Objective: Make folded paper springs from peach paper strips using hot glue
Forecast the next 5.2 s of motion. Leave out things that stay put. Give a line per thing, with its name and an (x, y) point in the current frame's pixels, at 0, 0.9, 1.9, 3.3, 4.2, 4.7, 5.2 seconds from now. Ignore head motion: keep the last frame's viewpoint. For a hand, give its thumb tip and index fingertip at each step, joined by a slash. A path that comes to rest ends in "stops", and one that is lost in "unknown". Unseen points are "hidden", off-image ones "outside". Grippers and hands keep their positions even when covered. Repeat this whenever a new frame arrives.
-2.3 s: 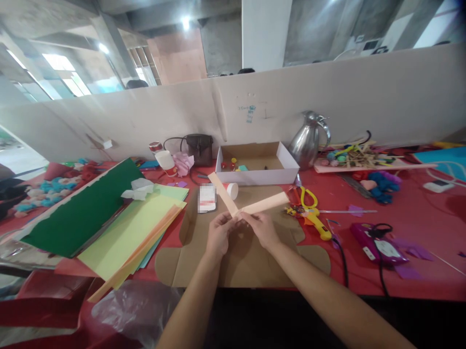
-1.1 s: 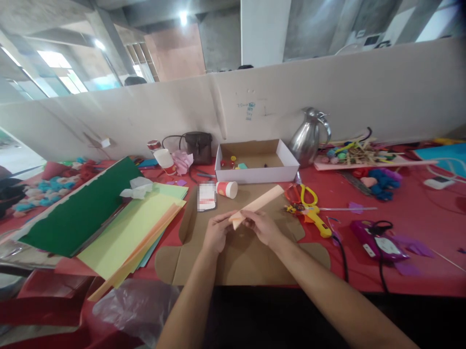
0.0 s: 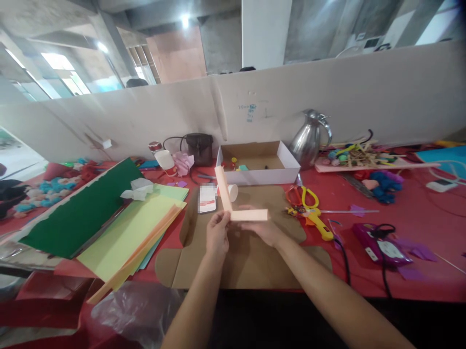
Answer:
peach paper strips folded into a spring: (232, 213) (243, 217) (238, 218) (245, 221) (237, 212) (241, 214) (237, 220)
left hand: (231, 213)/(229, 214) (239, 219)/(239, 215) (235, 214)/(234, 214) (240, 220)/(239, 217) (236, 215)/(234, 212) (239, 219)/(238, 214) (236, 220)/(234, 218)
right hand: (241, 222)/(239, 208) (246, 213)/(244, 214) (245, 217)/(244, 210) (244, 216)/(240, 214) (244, 219)/(242, 209) (243, 215)/(241, 215) (241, 222)/(238, 219)

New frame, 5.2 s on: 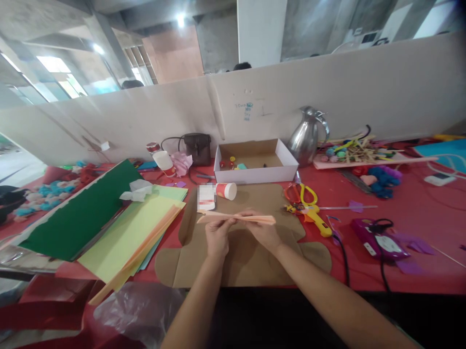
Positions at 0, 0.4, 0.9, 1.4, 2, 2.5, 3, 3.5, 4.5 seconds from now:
left hand: (235, 219)/(233, 217) (235, 215)/(235, 212) (238, 217)/(240, 215) (237, 218)/(240, 212) (233, 214)/(230, 208) (237, 216)/(237, 209) (240, 220)/(237, 207) (238, 217)/(238, 210) (238, 218)/(238, 215)
right hand: (239, 221)/(237, 218) (242, 213)/(239, 216) (243, 213)/(242, 219) (244, 211)/(242, 215) (239, 224)/(233, 210) (242, 212)/(237, 209) (244, 212)/(241, 207) (242, 215)/(240, 210) (245, 212)/(243, 211)

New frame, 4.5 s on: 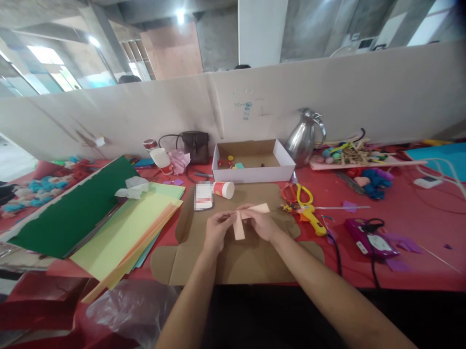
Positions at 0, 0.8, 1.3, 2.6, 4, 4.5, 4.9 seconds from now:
right hand: (242, 211)/(240, 210) (234, 221)/(230, 217) (236, 221)/(235, 216) (238, 218)/(236, 216) (239, 213)/(237, 212) (238, 216)/(236, 216) (238, 216)/(233, 216)

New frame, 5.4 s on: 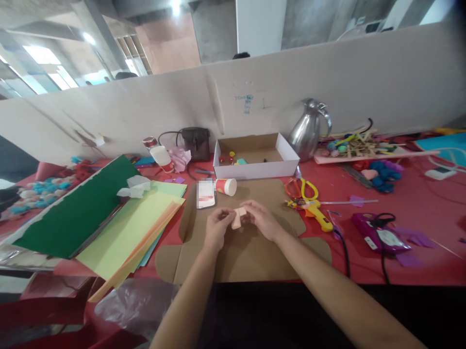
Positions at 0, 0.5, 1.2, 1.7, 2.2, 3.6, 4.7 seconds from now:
right hand: (243, 209)/(240, 209) (242, 213)/(240, 211) (245, 217)/(244, 215) (240, 213)/(239, 208) (242, 214)/(241, 214) (240, 218)/(236, 217) (236, 220)/(239, 222)

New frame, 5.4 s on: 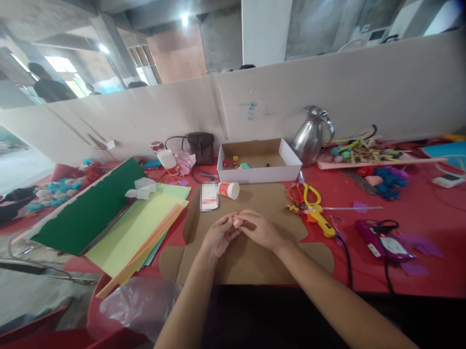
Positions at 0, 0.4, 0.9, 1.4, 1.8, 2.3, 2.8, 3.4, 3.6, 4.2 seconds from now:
yellow hot glue gun: (315, 213) (315, 213) (315, 213) (314, 212) (312, 209) (310, 207) (275, 217) (267, 217) stops
right hand: (240, 225)/(233, 220) (243, 218)/(237, 218) (244, 216)/(239, 217) (310, 215)/(317, 214) (304, 212)/(317, 213) (305, 214)/(307, 210) (275, 228)/(272, 218) (266, 225)/(265, 216) stops

